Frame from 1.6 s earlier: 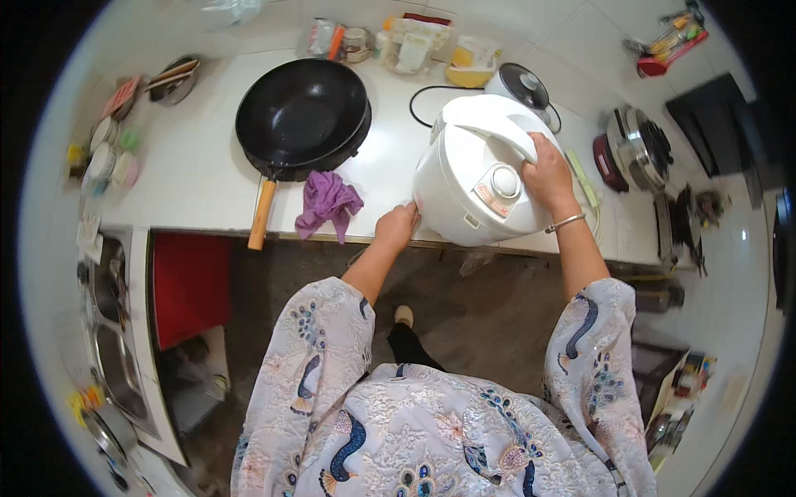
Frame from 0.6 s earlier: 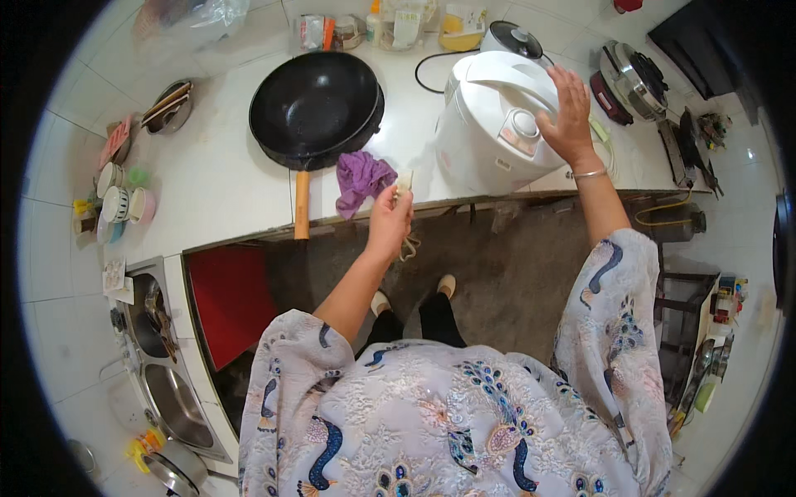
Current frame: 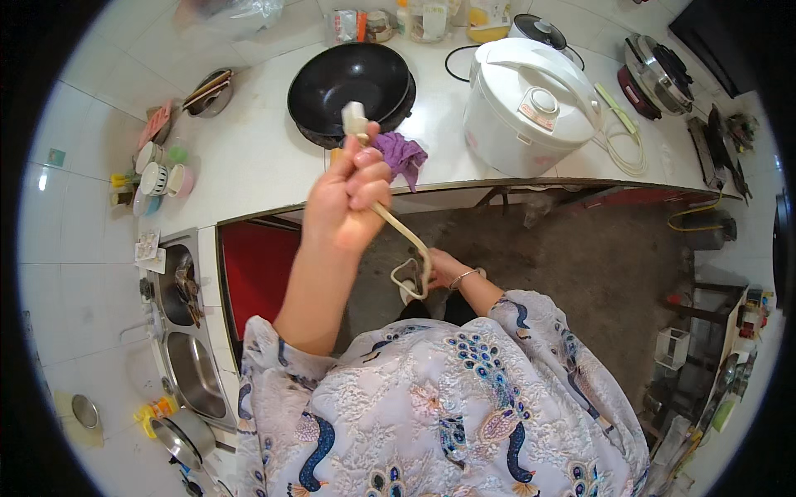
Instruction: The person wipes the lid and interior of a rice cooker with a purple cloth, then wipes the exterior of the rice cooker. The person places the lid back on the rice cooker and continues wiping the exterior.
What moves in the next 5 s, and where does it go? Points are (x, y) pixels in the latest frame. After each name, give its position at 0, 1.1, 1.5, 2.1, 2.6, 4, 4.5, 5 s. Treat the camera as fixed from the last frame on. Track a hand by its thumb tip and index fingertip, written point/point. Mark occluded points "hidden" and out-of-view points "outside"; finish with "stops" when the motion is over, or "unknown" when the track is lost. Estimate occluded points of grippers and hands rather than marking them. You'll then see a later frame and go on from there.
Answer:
purple cloth: (402, 157) (402, 157) (402, 157) (402, 157) (402, 157) (437, 175) (463, 107) (534, 170)
cream power cord: (413, 248) (401, 260) (324, 138) (254, 163) (245, 150) stops
left hand: (348, 137)/(374, 125) (229, 211)/(235, 203) (184, 192)/(192, 187) (203, 182)/(200, 183) (222, 191)/(220, 187) (441, 159)/(440, 154) (465, 109)/(456, 100) (529, 152)/(539, 145)
right hand: (413, 252)/(413, 256) (643, 224)/(642, 191) (298, 16)/outside (289, 138)/(287, 144) (293, 142)/(294, 157) (508, 207)/(505, 185) (606, 138)/(601, 133) (548, 188)/(542, 184)

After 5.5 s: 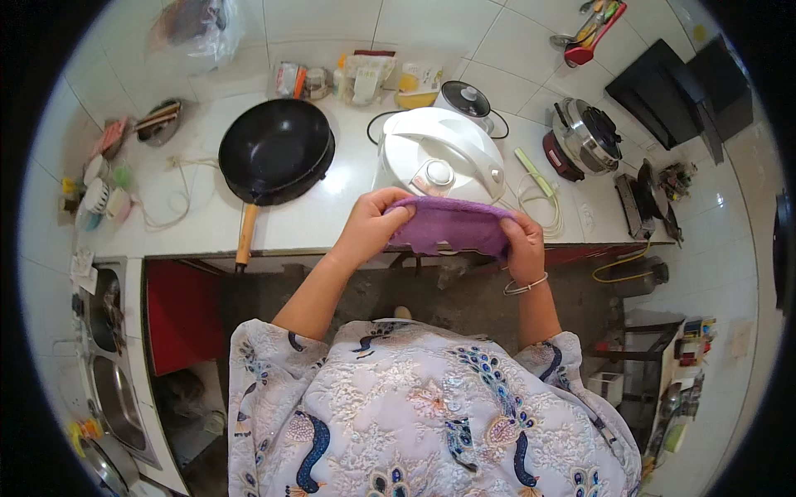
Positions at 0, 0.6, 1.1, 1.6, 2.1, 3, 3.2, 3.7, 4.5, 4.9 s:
purple cloth: (453, 227) (459, 183) (458, 186) (458, 185) (446, 188) (519, 197) (531, 172) (473, 134) (454, 126) (451, 124)
left hand: (412, 212)/(417, 217) (463, 195)/(456, 173) (475, 194)/(458, 169) (457, 178)/(443, 163) (456, 200)/(463, 189) (483, 166)/(486, 146) (418, 129)/(419, 113) (397, 165)/(380, 146) (407, 164)/(391, 144) (403, 167)/(388, 147)
right hand: (500, 219)/(489, 215) (489, 177)/(490, 167) (476, 162)/(472, 154) (476, 160)/(471, 154) (475, 159)/(470, 149) (513, 198)/(518, 172) (524, 173)/(529, 158) (456, 136)/(439, 129) (462, 147)/(443, 144) (449, 145)/(431, 136)

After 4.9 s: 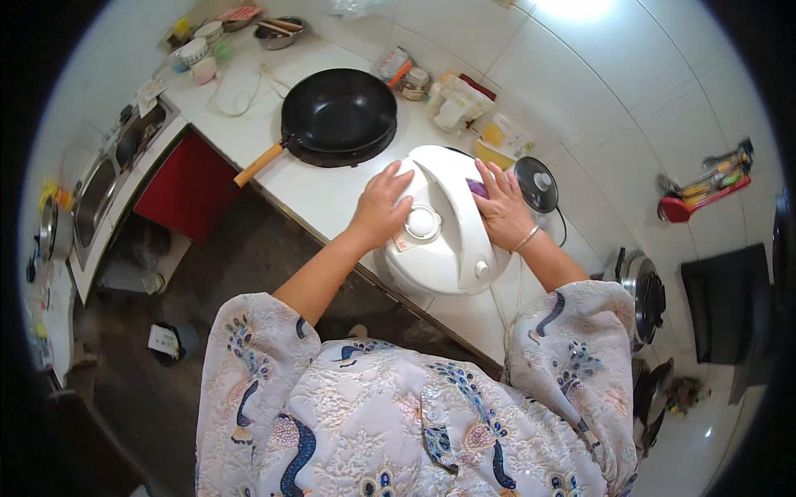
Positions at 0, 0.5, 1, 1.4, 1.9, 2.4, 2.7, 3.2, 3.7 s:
white rice cooker: (443, 224) (443, 224) (438, 223) (417, 213) (390, 221) (353, 210) (347, 210) (351, 213) (349, 222)
purple cloth: (478, 189) (445, 174) (509, 225) (482, 199) (417, 167) (450, 257) (353, 209) (374, 237) (439, 203)
left hand: (406, 200)/(408, 173) (400, 193)/(402, 168) (396, 183)/(381, 158) (357, 177)/(342, 156) (322, 158)/(326, 158) (280, 173)/(287, 175) (280, 192)/(284, 193) (285, 208)/(290, 203) (285, 204)/(282, 191)
right hand: (471, 211)/(459, 191) (456, 182)/(452, 166) (525, 229)/(518, 216) (493, 202)/(487, 187) (391, 180)/(431, 158) (446, 255)/(460, 245) (339, 237)/(345, 208) (354, 255)/(360, 234) (434, 214)/(442, 199)

